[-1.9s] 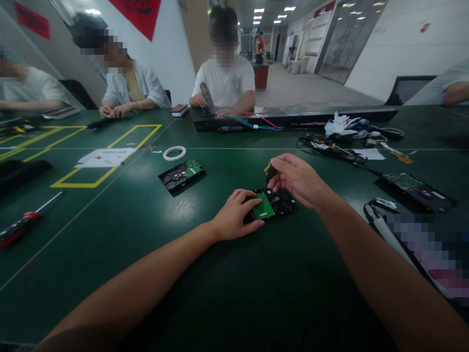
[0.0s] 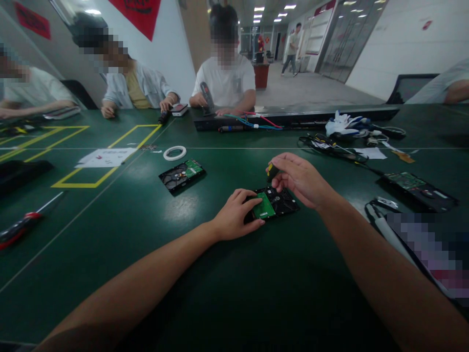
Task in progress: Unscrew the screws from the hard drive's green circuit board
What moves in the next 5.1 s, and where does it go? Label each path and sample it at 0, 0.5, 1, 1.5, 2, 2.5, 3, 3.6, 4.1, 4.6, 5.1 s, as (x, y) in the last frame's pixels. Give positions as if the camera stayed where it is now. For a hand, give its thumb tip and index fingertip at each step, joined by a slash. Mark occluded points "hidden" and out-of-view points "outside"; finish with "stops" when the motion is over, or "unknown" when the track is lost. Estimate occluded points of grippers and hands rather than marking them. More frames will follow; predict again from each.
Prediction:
right hand: (271, 160)/(273, 165) (275, 160)/(264, 164) (270, 161)/(268, 166) (271, 160)/(266, 166) (273, 159)/(270, 164) (270, 164)/(268, 167) (271, 161)/(263, 164) (272, 161)/(270, 161) (274, 161)/(268, 165) (271, 163)/(272, 165) (270, 162)/(267, 166)

